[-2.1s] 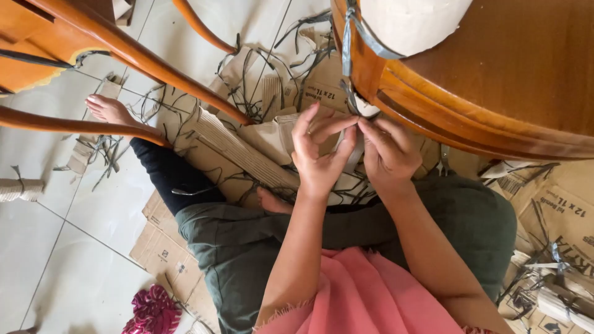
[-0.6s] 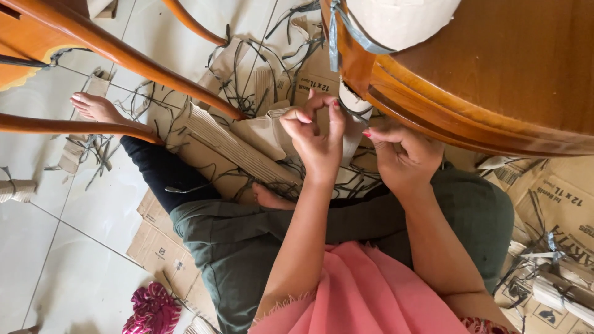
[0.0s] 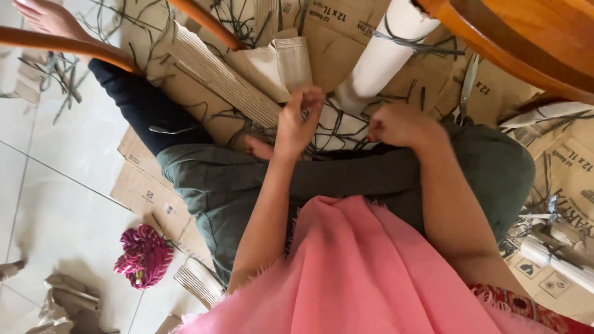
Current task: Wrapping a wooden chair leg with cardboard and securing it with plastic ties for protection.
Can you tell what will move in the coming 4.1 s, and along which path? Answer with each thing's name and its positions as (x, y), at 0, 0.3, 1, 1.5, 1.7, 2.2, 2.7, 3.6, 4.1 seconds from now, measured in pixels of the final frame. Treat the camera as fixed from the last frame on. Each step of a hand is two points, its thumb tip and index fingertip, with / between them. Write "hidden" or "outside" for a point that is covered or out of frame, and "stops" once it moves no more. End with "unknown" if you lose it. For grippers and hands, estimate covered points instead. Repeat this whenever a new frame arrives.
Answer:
dark grey plastic tie: hidden (329, 131) (334, 133) (338, 99) (350, 99) (353, 104) (387, 98) (379, 50) (369, 89)
left hand: (320, 102)/(319, 90) (317, 133)/(321, 126) (324, 116)/(328, 98) (350, 132)/(361, 140) (355, 132)/(367, 137) (345, 97)/(355, 93) (335, 88)/(338, 88) (327, 16)/(351, 3) (318, 77)/(310, 60)
right hand: (369, 135)/(372, 133) (338, 122)/(355, 123) (343, 146)/(340, 142) (352, 99)/(345, 129) (357, 101)/(349, 103) (365, 108)/(356, 109) (429, 95)/(430, 89) (403, 54)/(405, 57) (400, 83)/(403, 84)

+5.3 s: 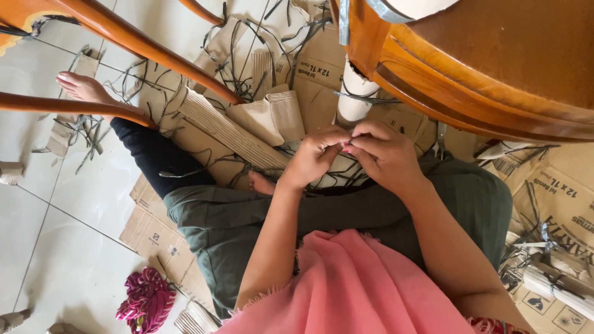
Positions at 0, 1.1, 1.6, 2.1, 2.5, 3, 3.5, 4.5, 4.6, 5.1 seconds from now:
dark grey plastic tie: (345, 141) (340, 128) (344, 127) (345, 121) (345, 127) (343, 130) (337, 137) (346, 120) (345, 119) (351, 127)
left hand: (345, 142)/(358, 140) (338, 130)/(346, 146) (337, 115)/(345, 119) (334, 112)/(342, 116) (336, 118)/(333, 105) (341, 129)/(343, 131) (326, 128)/(328, 137) (327, 101)/(338, 110) (340, 112)/(341, 112) (348, 125)/(346, 124)
right hand: (346, 144)/(351, 147) (353, 134)/(345, 133) (357, 133)/(357, 138) (349, 131)/(337, 125) (352, 133)/(346, 134) (350, 139)/(346, 132) (345, 139)/(351, 143) (360, 134)/(366, 137) (360, 134)/(366, 138) (365, 138)/(368, 143)

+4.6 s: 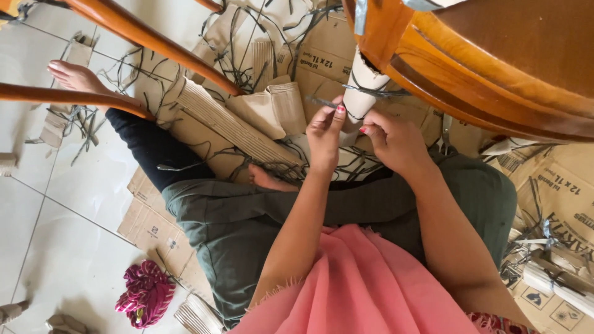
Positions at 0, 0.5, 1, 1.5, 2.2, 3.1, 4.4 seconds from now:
dark grey plastic tie: (348, 113) (355, 121) (352, 117) (337, 122) (345, 115) (345, 118) (347, 120)
left hand: (343, 106)/(345, 106) (351, 120)/(350, 118) (353, 120)/(351, 122) (345, 121)/(347, 122) (338, 106)/(341, 104) (342, 121)/(312, 94) (336, 124)/(311, 122)
right hand: (364, 128)/(369, 133) (369, 133)/(372, 138) (345, 132)/(348, 139) (352, 129)/(338, 123) (360, 126)/(346, 122) (359, 121)/(351, 123) (357, 119)/(357, 122)

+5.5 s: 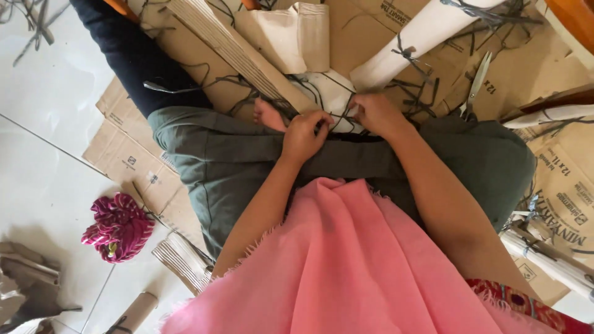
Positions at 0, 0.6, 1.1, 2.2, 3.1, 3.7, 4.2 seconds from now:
dark grey plastic tie: (343, 113) (330, 114) (327, 116) (452, 94) (391, 61) (381, 87) (385, 92)
left hand: (328, 123)/(332, 120) (337, 148)/(339, 149) (332, 141)/(334, 141) (359, 140)/(367, 136) (358, 60)/(354, 38) (342, 106)/(348, 110) (384, 94)/(385, 97)
right hand: (356, 112)/(349, 109) (338, 109)/(341, 108) (330, 114)/(332, 113) (456, 101)/(458, 93) (417, 67)/(414, 63) (392, 82)/(388, 80) (389, 100)/(388, 106)

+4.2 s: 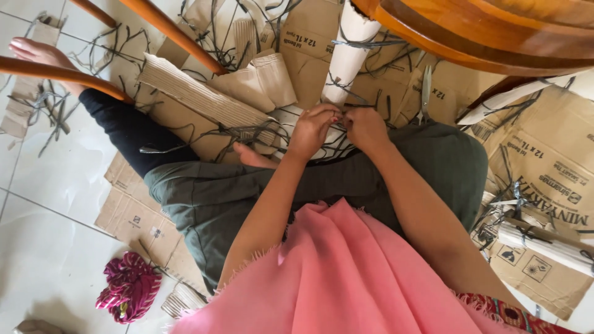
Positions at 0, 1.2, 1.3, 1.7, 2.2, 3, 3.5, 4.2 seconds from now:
dark grey plastic tie: (341, 115) (334, 116) (335, 116) (333, 120) (327, 121) (325, 120) (325, 118) (324, 109)
left hand: (336, 117)/(339, 119) (328, 110)/(331, 106) (329, 113)/(333, 110) (326, 119)/(330, 120) (319, 117)/(321, 120) (316, 92)/(312, 102) (321, 97)/(318, 97) (331, 105)/(328, 102)
right hand: (350, 121)/(350, 126) (336, 114)/(338, 112) (337, 111)/(338, 109) (336, 123)/(334, 115) (333, 117)/(332, 120) (333, 121)/(341, 131) (330, 120)/(336, 131) (322, 111)/(327, 123)

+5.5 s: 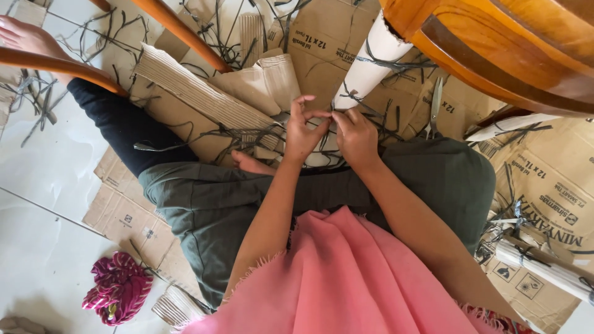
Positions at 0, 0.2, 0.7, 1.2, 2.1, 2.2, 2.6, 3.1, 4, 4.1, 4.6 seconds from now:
left hand: (329, 121)/(313, 97) (330, 121)/(313, 106) (327, 119)/(307, 119) (333, 123)/(310, 109) (320, 112)/(314, 111) (321, 110)/(313, 108) (309, 118)/(301, 107) (296, 147)/(301, 138) (324, 162)/(334, 164) (324, 161)/(334, 163) (322, 166)/(332, 169)
right hand: (345, 116)/(335, 116) (345, 118)/(335, 116) (342, 118)/(334, 118) (342, 120)/(336, 125) (346, 123)/(343, 126) (348, 124)/(346, 125) (299, 192)/(272, 191) (336, 139)/(343, 131) (329, 122)/(340, 105) (330, 121)/(335, 102) (340, 121)/(348, 108)

